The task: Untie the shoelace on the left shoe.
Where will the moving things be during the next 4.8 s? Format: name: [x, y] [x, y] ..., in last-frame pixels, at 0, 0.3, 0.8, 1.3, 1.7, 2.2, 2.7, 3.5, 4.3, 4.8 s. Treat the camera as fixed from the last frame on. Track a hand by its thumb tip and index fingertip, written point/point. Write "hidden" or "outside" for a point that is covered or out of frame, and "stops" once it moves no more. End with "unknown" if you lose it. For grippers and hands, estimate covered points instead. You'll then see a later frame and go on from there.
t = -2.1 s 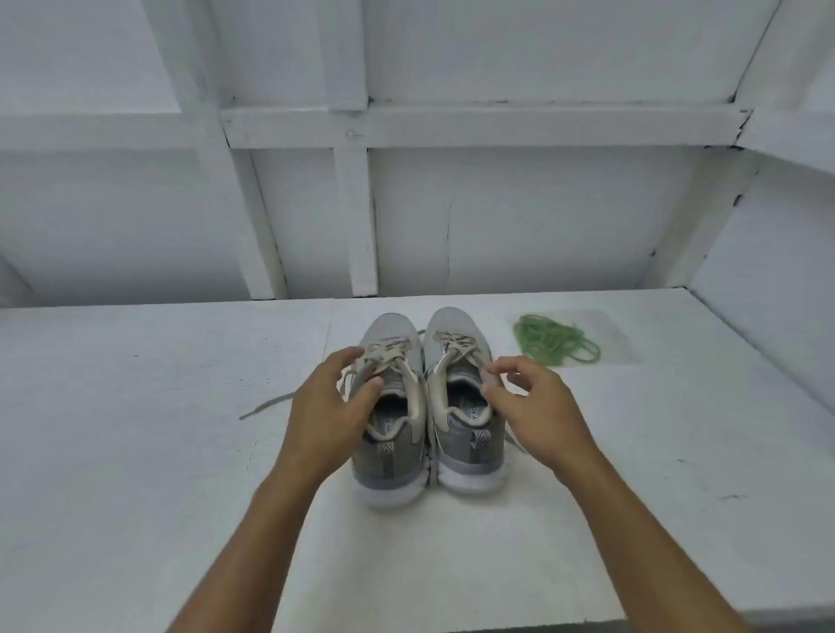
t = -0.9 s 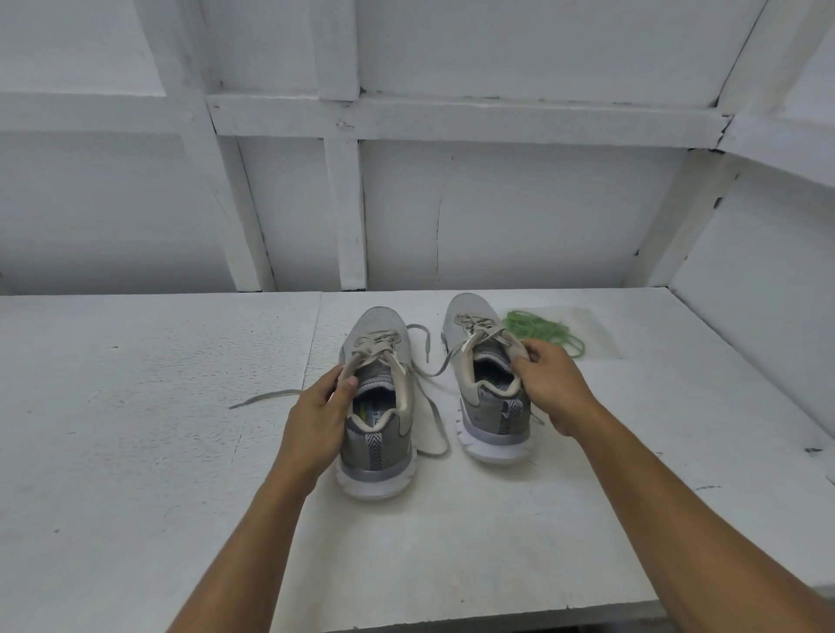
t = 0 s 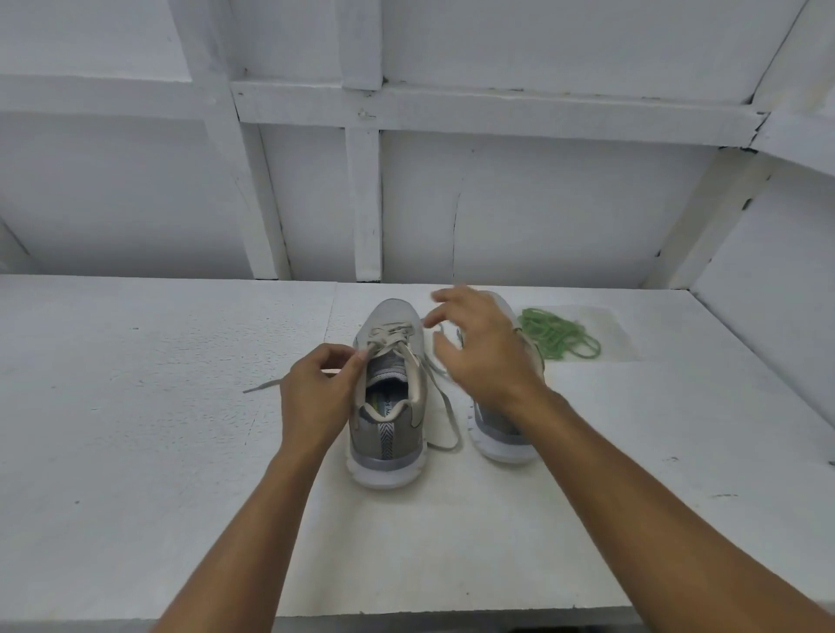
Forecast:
beige shoelace: [390, 341] [371, 348] [386, 340] [372, 348] [378, 336] [384, 337] [384, 342] [389, 339] [382, 338] [404, 345]
left hand: [368, 344]/[363, 355] [359, 345]/[367, 349] [351, 350]/[359, 355] [348, 351]/[358, 354] [350, 350]/[360, 355] [350, 349]/[360, 355] [349, 351]/[359, 355] [367, 340]/[360, 334] [351, 310]/[353, 299] [404, 336]/[400, 336]
right hand: [437, 335]/[425, 327] [376, 354]/[373, 346] [398, 317]/[398, 321] [370, 352]/[371, 352] [384, 339]/[372, 322] [390, 327]/[376, 301] [391, 326]/[391, 329] [402, 344]/[420, 374] [428, 347]/[422, 376] [427, 346]/[424, 377]

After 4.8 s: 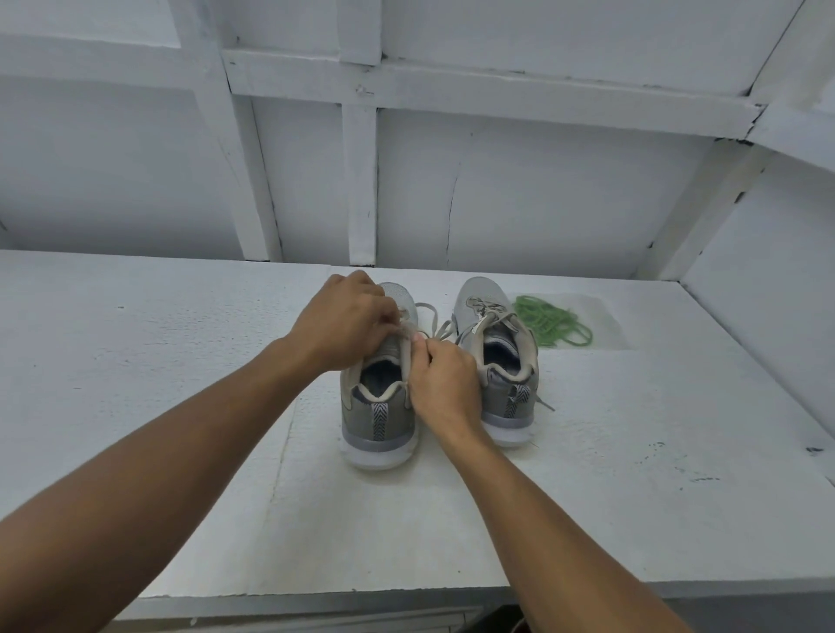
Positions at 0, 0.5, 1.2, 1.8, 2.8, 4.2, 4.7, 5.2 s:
beige shoelace: [399, 328] [348, 304] [387, 322] [364, 326] [366, 327] [367, 329] [392, 315] [410, 321]
left hand: [400, 319]/[395, 318] [282, 255]/[280, 259] [350, 316]/[348, 314] [356, 325]/[369, 325] [349, 330]/[364, 333] [349, 328]/[356, 328] [349, 328]/[355, 343] [348, 329]/[353, 342]
right hand: [422, 329]/[418, 360] [425, 331]/[421, 362] [422, 324]/[420, 357] [370, 319]/[366, 312] [380, 318]/[376, 315] [377, 315]/[370, 310] [415, 290]/[403, 290] [440, 290]/[433, 273]

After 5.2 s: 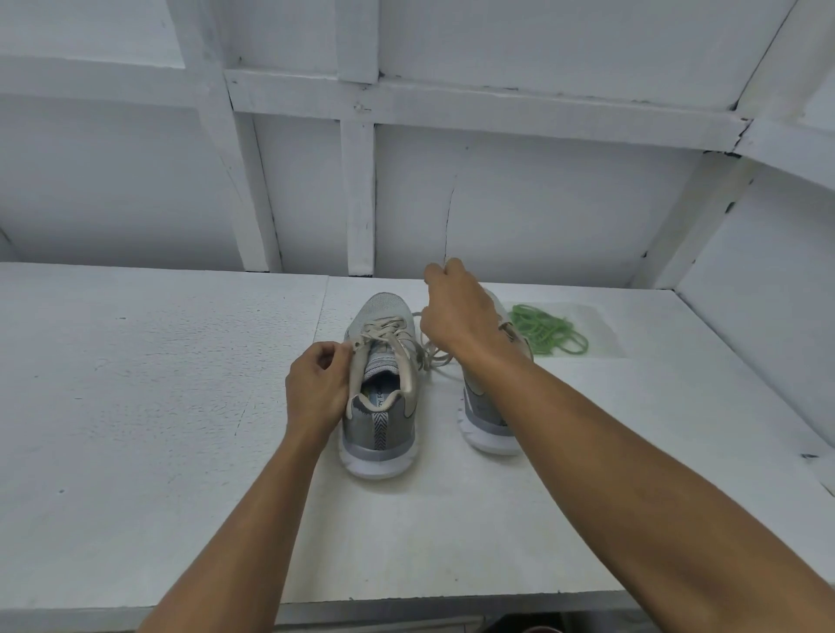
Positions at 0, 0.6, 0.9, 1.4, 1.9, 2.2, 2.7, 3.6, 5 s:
beige shoelace: [407, 330] [396, 333] [396, 329] [407, 335] [408, 335] [365, 316] [375, 317] [351, 339] [384, 325]
left hand: [346, 338]/[352, 351] [395, 333]/[397, 331] [390, 319]/[382, 316] [402, 325]/[395, 326] [409, 331]/[408, 325] [333, 273]/[333, 267] [363, 281]/[362, 281] [344, 280]/[347, 280] [347, 331]/[362, 345]
right hand: [436, 300]/[430, 283] [415, 331]/[408, 358] [426, 336]/[416, 359] [426, 336]/[415, 360] [424, 337]/[412, 354] [425, 338]/[414, 360] [424, 337]/[414, 360] [425, 337]/[415, 358] [409, 301]/[402, 299]

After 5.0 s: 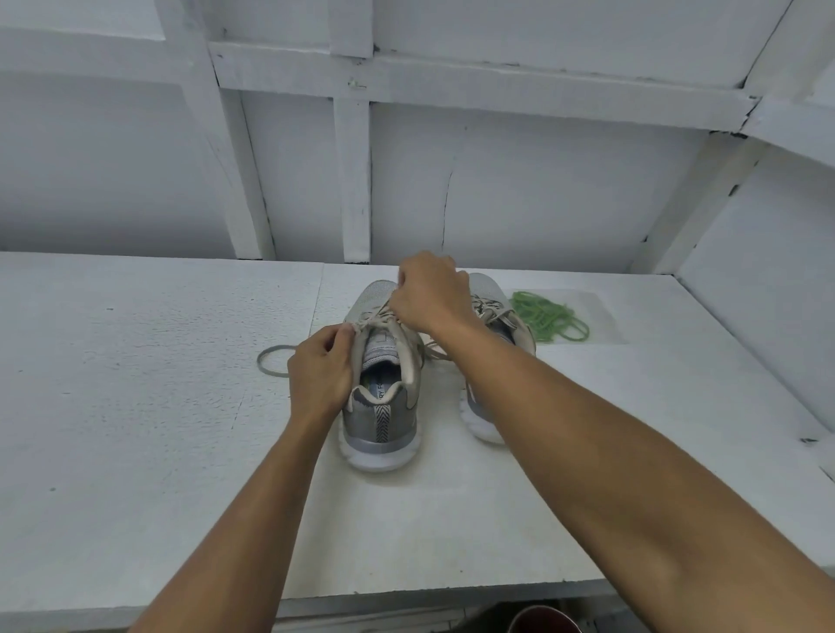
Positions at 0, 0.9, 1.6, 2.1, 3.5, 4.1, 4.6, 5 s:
beige shoelace: [384, 315] [367, 325] [382, 310] [365, 326] [391, 315] [403, 319] [403, 323] [391, 315]
left hand: [345, 321]/[361, 336] [345, 322]/[359, 333] [344, 323]/[360, 334] [341, 324]/[356, 327] [355, 316]/[372, 302] [399, 309]/[390, 308] [397, 319]/[396, 316] [381, 304]/[382, 279]
right hand: [408, 289]/[401, 287] [379, 324]/[373, 316] [394, 280]/[388, 287] [370, 318]/[366, 316] [401, 315]/[404, 334] [424, 322]/[411, 340] stops

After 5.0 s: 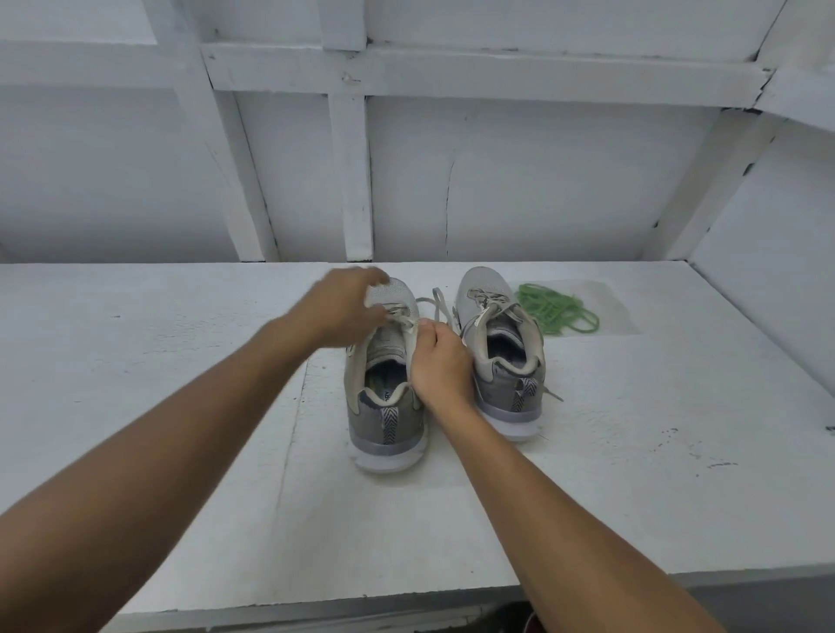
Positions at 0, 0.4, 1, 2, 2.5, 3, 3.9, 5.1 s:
beige shoelace: [394, 313] [363, 291] [392, 315] [357, 326] [362, 323] [397, 308] [364, 326] [438, 299]
left hand: [383, 303]/[384, 277] [314, 236]/[317, 237] [376, 305]/[369, 311] [344, 325]/[364, 323] [345, 326]/[364, 326] [346, 323]/[362, 320] [344, 327]/[365, 329] [347, 325]/[362, 321]
right hand: [430, 319]/[416, 335] [430, 318]/[416, 337] [428, 316]/[415, 331] [366, 309]/[368, 304] [375, 315]/[370, 305] [419, 268]/[415, 258] [373, 325]/[371, 324] [477, 214]/[467, 219]

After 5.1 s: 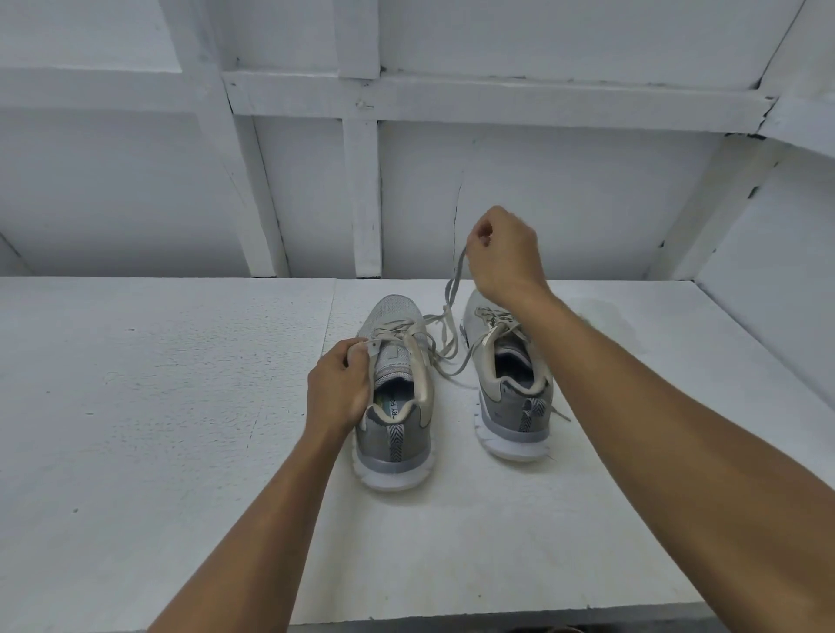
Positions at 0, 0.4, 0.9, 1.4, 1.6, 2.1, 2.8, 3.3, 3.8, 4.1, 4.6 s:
beige shoelace: [446, 317] [400, 330] [410, 333] [422, 335] [399, 330] [418, 334] [411, 330] [331, 367] [362, 349] [398, 329] [368, 339]
left hand: [356, 342]/[371, 338] [383, 328]/[391, 322] [406, 330]/[394, 331] [417, 338]/[407, 335] [386, 306]/[377, 313] [412, 340]/[407, 333] [411, 330]/[408, 318] [296, 238]/[299, 244] [351, 310]/[350, 288] [388, 332]/[382, 331] [349, 334]/[367, 335]
right hand: [485, 235]/[476, 240] [398, 337]/[419, 358] [435, 345]/[428, 354] [435, 345]/[429, 357] [435, 346]/[427, 362] [435, 345]/[426, 360] [435, 345]/[427, 360] [436, 346]/[430, 363] [426, 342]/[425, 355] [416, 319]/[418, 308] [381, 333]/[378, 323]

